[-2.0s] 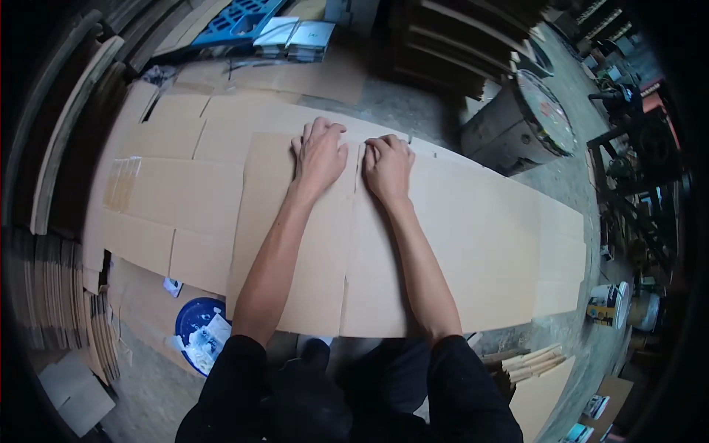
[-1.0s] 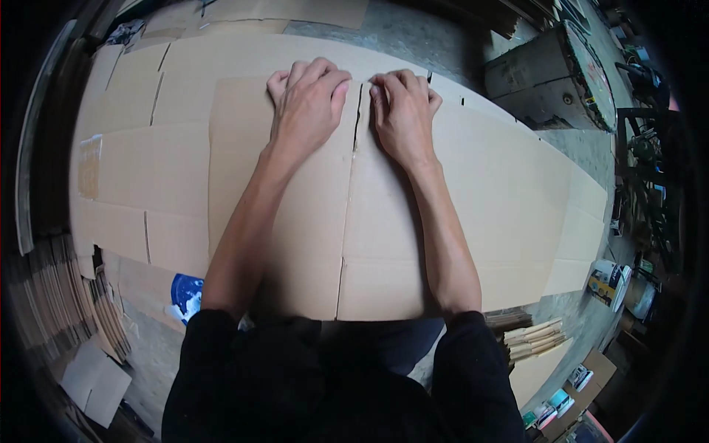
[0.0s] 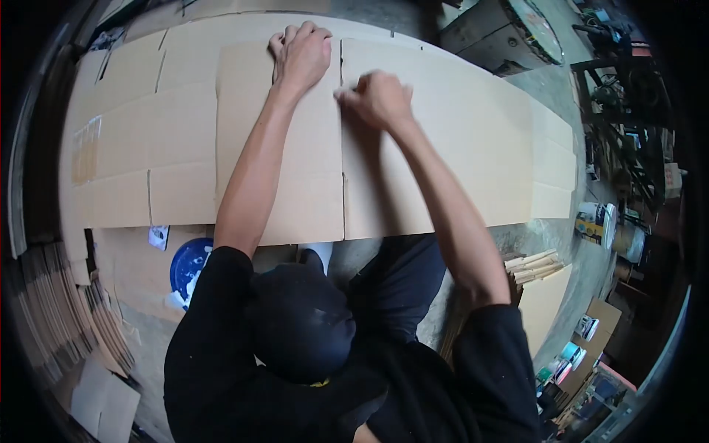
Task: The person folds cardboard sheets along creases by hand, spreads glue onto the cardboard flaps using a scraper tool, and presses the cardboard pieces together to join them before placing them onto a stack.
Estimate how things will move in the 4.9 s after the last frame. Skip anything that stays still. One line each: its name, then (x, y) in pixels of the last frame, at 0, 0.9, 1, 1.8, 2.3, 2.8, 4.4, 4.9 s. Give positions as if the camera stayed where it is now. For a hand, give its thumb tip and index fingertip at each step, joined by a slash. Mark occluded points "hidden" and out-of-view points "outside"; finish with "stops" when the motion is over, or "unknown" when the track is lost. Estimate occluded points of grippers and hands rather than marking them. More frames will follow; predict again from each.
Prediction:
folded brown cardboard box blank: (379, 138) (365, 131) (369, 132) (397, 158) (391, 160) (401, 161) (569, 345) (522, 312)
left hand: (329, 39)/(329, 34) (263, 29)/(265, 29) (261, 37)/(264, 39) (335, 193)/(338, 175) (326, 240)/(329, 219) (319, 239)/(331, 220) (442, 245)/(442, 245) (365, 280)/(364, 278)
right hand: (337, 103)/(362, 104) (325, 73)/(339, 95) (337, 79)/(345, 104) (354, 240)/(354, 221) (353, 233)/(353, 215) (355, 236)/(359, 219) (635, 347)/(638, 341) (574, 313)/(573, 310)

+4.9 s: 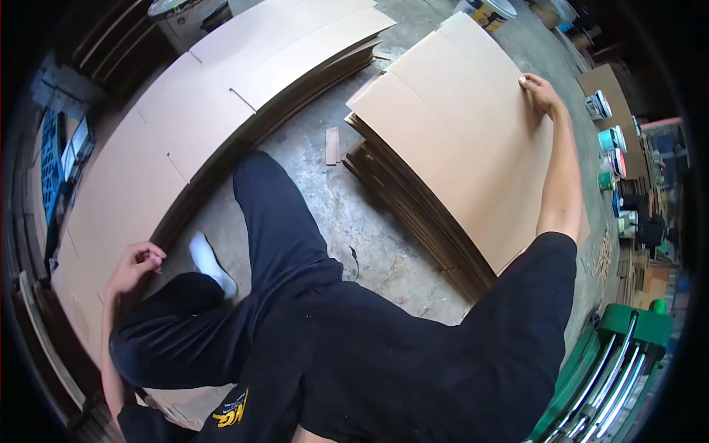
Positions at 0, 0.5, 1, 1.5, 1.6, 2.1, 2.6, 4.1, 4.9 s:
folded brown cardboard box blank: (463, 138) (445, 140) (449, 152) (449, 154) (449, 154) (448, 150) (448, 152) (546, 127) (551, 115)
left hand: (158, 258)/(160, 257) (151, 283)/(153, 280) (165, 268)/(168, 261) (170, 268)/(173, 259) (171, 270)/(174, 259) (171, 274)/(176, 260) (172, 274)/(178, 259) (173, 269)/(179, 255) (174, 268)/(179, 255)
right hand: (517, 78)/(516, 78) (490, 89)/(494, 84) (412, 183)/(420, 166) (409, 188)/(419, 175) (412, 188)/(419, 174) (422, 185)/(426, 170) (420, 187)/(425, 171) (551, 120)/(557, 105) (609, 101)/(611, 88)

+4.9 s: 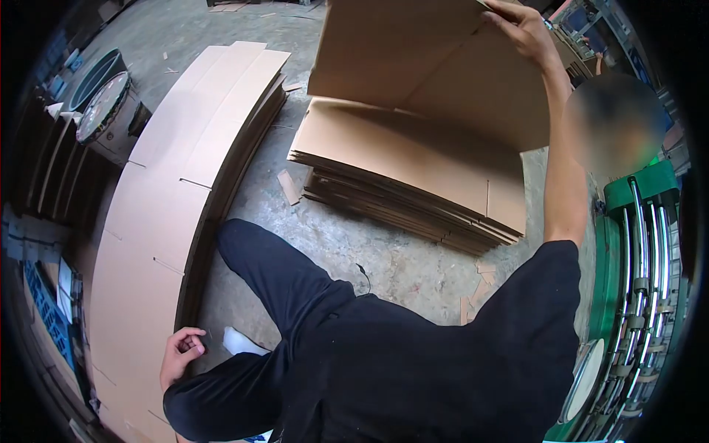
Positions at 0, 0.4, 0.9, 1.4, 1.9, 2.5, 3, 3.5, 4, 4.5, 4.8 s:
folded brown cardboard box blank: (443, 61) (461, 68) (458, 66) (458, 68) (452, 63) (452, 62) (464, 64) (415, 109) (398, 117) (393, 126) (391, 127)
right hand: (483, 17)/(480, 6) (459, 1)/outside (456, 3)/outside (456, 3)/outside (454, 5)/outside (453, 8)/outside (459, 13)/outside (408, 134)/(396, 127) (387, 164)/(374, 138) (364, 178)/(356, 148) (357, 179)/(355, 149)

